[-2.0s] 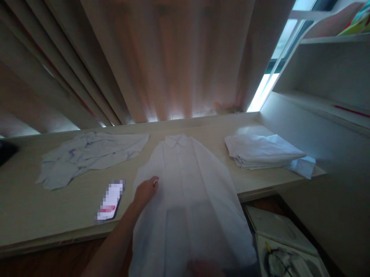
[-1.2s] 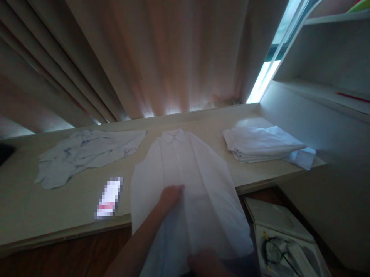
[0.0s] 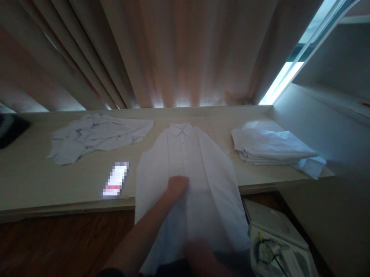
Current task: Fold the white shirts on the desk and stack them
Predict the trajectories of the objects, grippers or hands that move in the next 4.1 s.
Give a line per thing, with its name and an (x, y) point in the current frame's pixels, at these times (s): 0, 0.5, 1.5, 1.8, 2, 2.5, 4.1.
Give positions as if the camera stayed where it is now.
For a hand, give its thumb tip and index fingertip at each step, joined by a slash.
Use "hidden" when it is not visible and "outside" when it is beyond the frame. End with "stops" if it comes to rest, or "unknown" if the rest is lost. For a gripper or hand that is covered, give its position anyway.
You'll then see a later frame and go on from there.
white long-sleeved collared shirt: (189, 195) (188, 193) (188, 185) (189, 186) (189, 186) (187, 184) (182, 181)
left hand: (185, 183)/(186, 184) (185, 191)/(186, 187) (187, 185)/(188, 177) (187, 184)/(188, 178) (187, 183)/(188, 178) (187, 187)/(187, 177) unknown
right hand: (190, 255)/(186, 257) (201, 193)/(197, 190) (189, 162)/(185, 158) (190, 163)/(185, 157) (189, 164)/(185, 157) (187, 152)/(184, 146) (182, 136)/(181, 132)

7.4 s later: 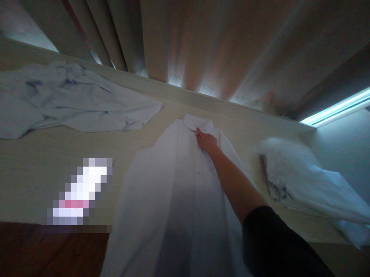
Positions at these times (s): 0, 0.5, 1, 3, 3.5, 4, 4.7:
white long-sleeved collared shirt: (183, 205) (191, 206) (191, 206) (184, 201) (182, 201) (188, 213) (188, 213)
right hand: (197, 134)/(199, 129) (202, 148)/(204, 137) (234, 209)/(231, 193) (196, 137)/(196, 132) (197, 138)/(197, 130) (235, 209)/(235, 192) (238, 248)/(235, 231)

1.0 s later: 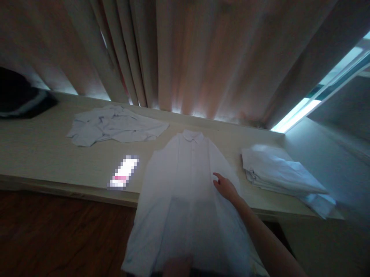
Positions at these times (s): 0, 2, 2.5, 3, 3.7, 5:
white long-sleeved collared shirt: (191, 202) (186, 195) (184, 194) (188, 197) (188, 197) (188, 202)
right hand: (215, 181)/(214, 174) (191, 143)/(191, 140) (191, 143)/(192, 139) (217, 183)/(217, 173) (222, 211)/(219, 200) (244, 238)/(241, 234)

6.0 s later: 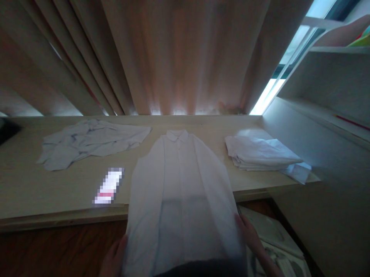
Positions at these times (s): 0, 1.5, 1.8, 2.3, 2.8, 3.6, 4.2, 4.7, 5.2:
left hand: (127, 239)/(129, 242) (116, 259)/(115, 258) (134, 254)/(135, 248) (116, 266)/(121, 264) (124, 249)/(127, 258) (132, 269)/outside (129, 273)/outside (137, 270)/(141, 264) (137, 269)/(142, 268)
right hand: (237, 216)/(234, 218) (246, 226)/(245, 229) (225, 220)/(226, 216) (153, 259)/(156, 266) (158, 264)/(153, 262) (160, 264)/(159, 264) outside/(142, 273) (147, 262)/(148, 268) (148, 258)/(148, 261)

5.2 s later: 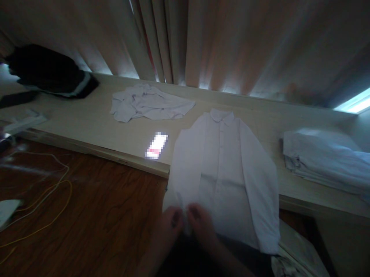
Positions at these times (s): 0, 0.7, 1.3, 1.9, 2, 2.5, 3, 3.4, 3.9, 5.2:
left hand: (180, 216)/(183, 217) (185, 210)/(184, 215) (186, 211)/(189, 219) (183, 206)/(187, 209) (182, 206)/(184, 208) (183, 210)/(188, 210) (164, 213)/(165, 213) (166, 214)/(166, 212) (173, 218)/(173, 220) (165, 207)/(164, 207)
right hand: (188, 212)/(186, 214) (191, 209)/(188, 212) (194, 208)/(192, 212) (199, 204)/(197, 208) (202, 203)/(200, 205) (206, 202)/(204, 203) (175, 228)/(173, 231) (196, 209)/(194, 207) (194, 214)/(191, 213) (194, 226)/(189, 220)

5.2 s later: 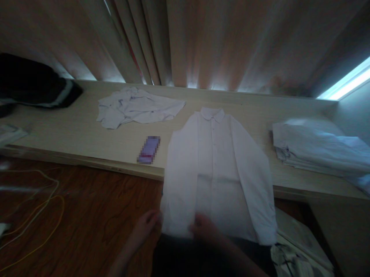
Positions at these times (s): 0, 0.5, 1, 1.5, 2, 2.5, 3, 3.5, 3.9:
left hand: (161, 212)/(161, 212) (151, 158)/(149, 154) (153, 160)/(153, 158) (162, 223)/(164, 222) (160, 232)/(165, 221) (162, 229)/(164, 225) (159, 236)/(166, 225) (163, 227)/(167, 225) (164, 227)/(166, 223)
right hand: (192, 228)/(187, 222) (193, 230)/(187, 224) (194, 224)/(194, 219) (173, 239)/(176, 229) (177, 234)/(177, 230) (180, 229)/(178, 230) (179, 225)/(180, 228) (189, 215)/(189, 219) (198, 210)/(197, 211)

